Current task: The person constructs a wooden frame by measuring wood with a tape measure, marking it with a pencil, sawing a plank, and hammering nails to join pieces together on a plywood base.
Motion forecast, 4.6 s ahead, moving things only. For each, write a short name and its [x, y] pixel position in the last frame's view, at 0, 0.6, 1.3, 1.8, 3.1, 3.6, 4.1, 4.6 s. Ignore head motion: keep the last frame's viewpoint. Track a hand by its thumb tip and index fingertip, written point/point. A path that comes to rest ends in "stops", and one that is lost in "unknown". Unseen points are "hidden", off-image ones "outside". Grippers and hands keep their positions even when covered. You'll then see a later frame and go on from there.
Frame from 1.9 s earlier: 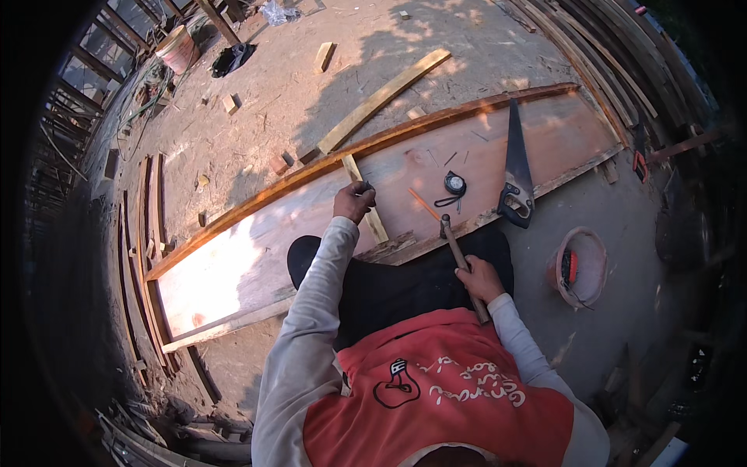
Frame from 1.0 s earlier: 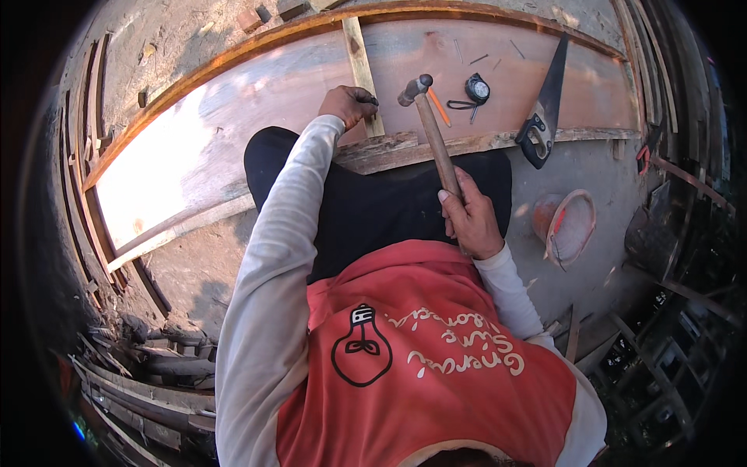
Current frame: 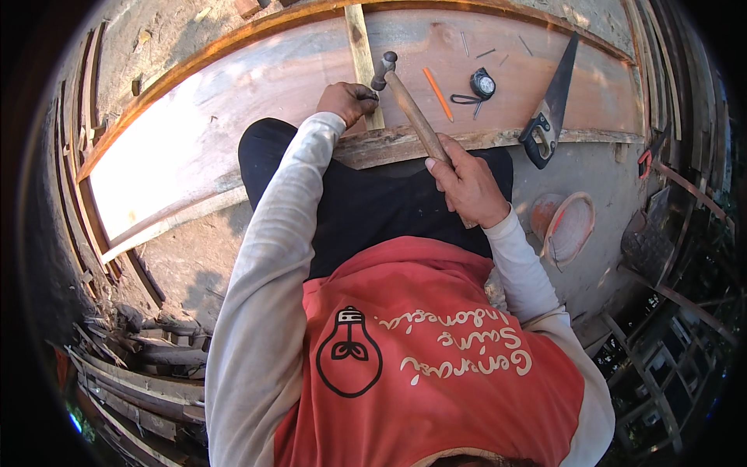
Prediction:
wooden-handled hammer: [418, 121] [427, 90] [470, 44] [483, 21] [420, 66] [427, 89] [426, 104] [407, 109]
left hand: [374, 107]/[371, 100] [374, 103]/[372, 99] [373, 103]/[370, 100] [377, 105]/[373, 101] [332, 71]/[335, 68] [253, 158]/[248, 159] [256, 152]/[255, 156] [255, 150]/[253, 155]
right hand: [432, 163]/[435, 140] [440, 141]/[436, 117] [466, 67]/[460, 42] [467, 51]/[459, 40] [445, 93]/[444, 99] [447, 118]/[448, 117] [444, 129]/[449, 122] [424, 139]/[434, 135]

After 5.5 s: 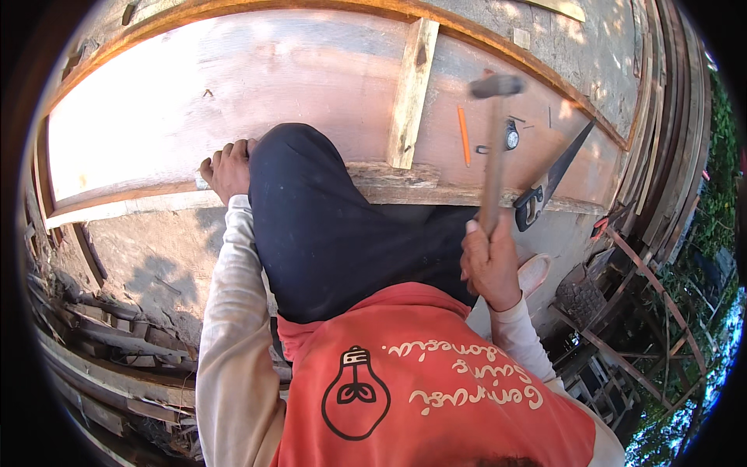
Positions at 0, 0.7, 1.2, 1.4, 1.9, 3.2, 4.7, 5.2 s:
wooden-handled hammer: [494, 163] [526, 144] [526, 149] [649, 222] [473, 180] [514, 260] [462, 256] [493, 247]
left hand: [251, 141]/[246, 148] [249, 145]/[243, 150] [249, 145]/[244, 151] [249, 145]/[244, 149] [250, 140]/[244, 147] [399, 107]/[375, 81] [359, 103]/[350, 83] [365, 108]/[353, 89]
right hand: [469, 226]/[479, 219] [526, 209]/[515, 204] [520, 213]/[510, 221] [570, 231]/[563, 219] [457, 231]/[465, 230] [480, 256]/[477, 260] [454, 254]/[449, 252] [498, 266]/[490, 259]

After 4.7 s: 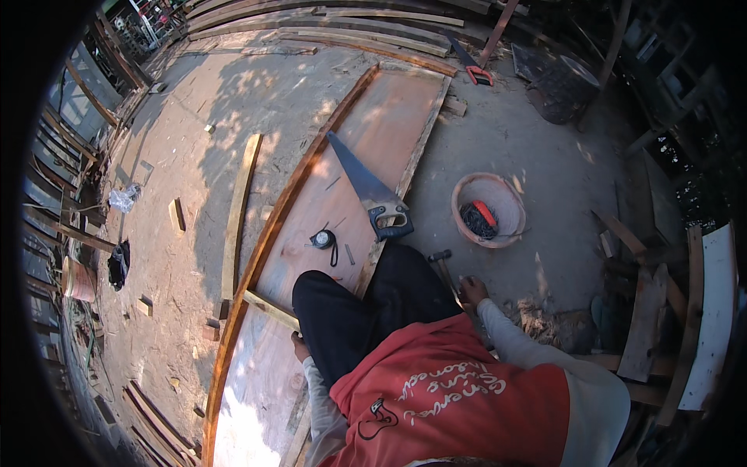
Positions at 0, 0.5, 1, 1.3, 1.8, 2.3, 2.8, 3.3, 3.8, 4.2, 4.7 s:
wooden-handled hammer: [448, 278] [445, 218] stops
black-handled hand saw: [370, 190] [370, 190] [370, 190] [370, 190] [370, 190] [370, 190] [367, 186] [387, 127] stops
long pale wooden plank: [238, 214] [238, 214] [238, 214] [238, 214] [238, 214] [238, 214] [238, 214] [238, 214] [238, 214] [236, 200] [237, 176]
pink bucket of nails: [488, 210] [488, 210] [488, 210] [488, 210] [487, 209] [483, 163] [466, 139] stops
left hand: [305, 330]/[293, 329] [304, 331]/[293, 332] [306, 335]/[297, 338] [321, 335]/[312, 337] [319, 342]/[307, 343] [313, 346]/[303, 350] [304, 349]/[296, 357] [312, 350]/[306, 358] [256, 296]/[238, 297] [243, 283]/[219, 282] [229, 247]/[209, 246]
right hand: [457, 277]/[461, 277] [475, 234]/[468, 242] [461, 255]/[454, 263] [512, 237]/[506, 248] [523, 230]/[517, 233] [500, 183]/[499, 184] [405, 219]/[408, 227] [430, 134]/[430, 140] [381, 181]/[372, 174] [378, 203]/[375, 198] [373, 204]/[374, 201]

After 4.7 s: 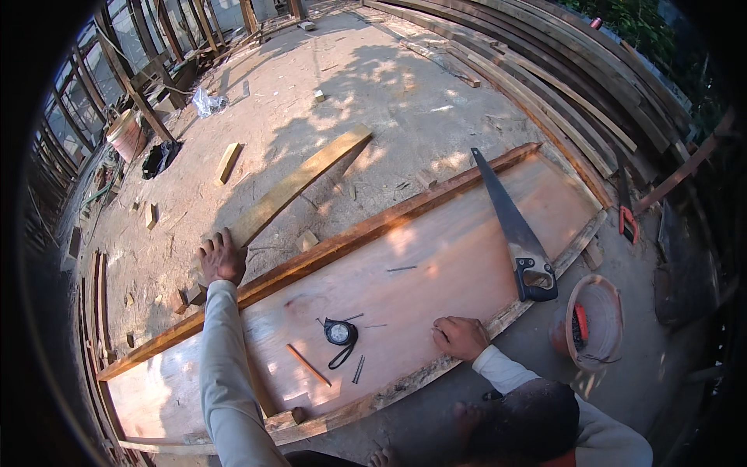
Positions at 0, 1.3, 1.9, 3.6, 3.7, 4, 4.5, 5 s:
orange pencil: [309, 364] [309, 364] [309, 364] [309, 364] [309, 364] [309, 364] [309, 364] [301, 333]
long pale wooden plank: [298, 181] [409, 214] [415, 227] [420, 236] [417, 239] [432, 246] [431, 236] [423, 228]
left hand: [244, 251]/[224, 231] [425, 217]/[444, 220] [462, 250]/[465, 255] [430, 252]/[431, 253] [430, 254]/[432, 255] [444, 259]/[442, 263] [303, 312]/[297, 321] [298, 324]/[295, 330]
right hand: [436, 331]/[440, 326] [457, 308]/[447, 311] [489, 293]/[468, 299] [647, 425]/[652, 400] [634, 431]/[636, 409] [572, 347]/[569, 312] [467, 321]/[463, 297] [454, 319]/[459, 296]

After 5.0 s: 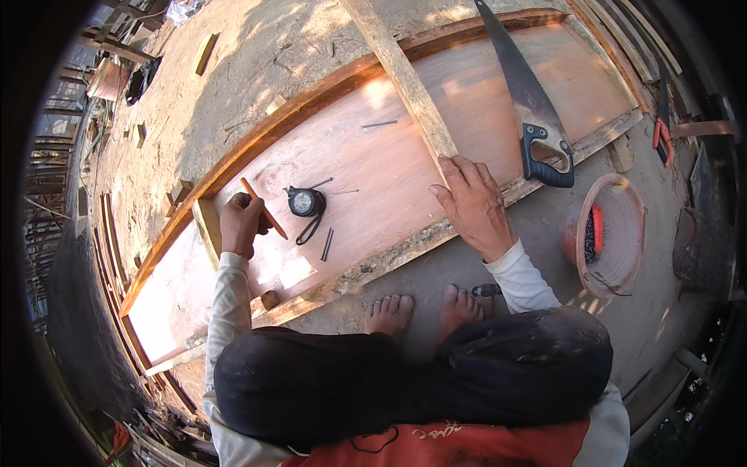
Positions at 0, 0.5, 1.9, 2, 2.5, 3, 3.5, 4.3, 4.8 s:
orange pencil: [264, 208] [448, 155] [513, 139] [511, 136] [503, 133] [502, 133] [499, 136] [501, 135] [462, 48]
long pale wooden plank: [403, 76] [402, 64] [413, 104] [414, 106] [405, 106] [409, 107] [406, 95] [406, 92] [406, 86]
left hand: [264, 198]/[264, 205] [451, 139]/[435, 149] [415, 71]/[417, 94] [413, 73]/[417, 94] [403, 75]/[412, 90] [405, 74]/[412, 88] [411, 77]/[413, 95] stops
right hand: [437, 189]/[445, 160] [444, 182]/[454, 167] [518, 155]/[523, 146] [518, 153]/[524, 144] [515, 155]/[522, 145] [513, 155]/[520, 145] [512, 154]/[517, 139] [511, 150]/[517, 133] [456, 47]/[454, 50]

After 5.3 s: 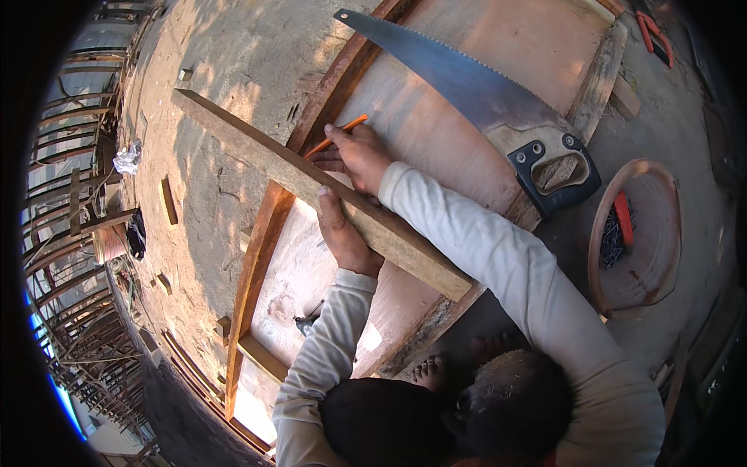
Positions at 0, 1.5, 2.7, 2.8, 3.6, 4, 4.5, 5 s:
black-handled hand saw: [490, 103] [490, 103] [489, 85] [490, 85] [322, 189] [302, 319] [299, 294] [295, 284]
orange pencil: [336, 135] [335, 138] [415, 246] [415, 246] [415, 246] hidden hidden hidden
long pale wooden plank: [321, 189] [319, 188] [266, 204] [267, 215] [262, 205] [263, 209] [260, 221] [259, 219]
left hand: [320, 190]/[352, 186] [320, 193]/[342, 179] [269, 282]/[242, 275] [264, 283]/[241, 276] [269, 234]/[250, 229] [274, 238]/[260, 234] [251, 232]/[259, 230] [245, 232]/[258, 232]
right hand: [328, 126]/[328, 134] [333, 125]/[330, 135] [521, 175]/[540, 150] [527, 174]/[545, 154] [528, 422]/[512, 363] [422, 427]/[424, 403] [392, 374]/[401, 361] [385, 357]/[392, 344]

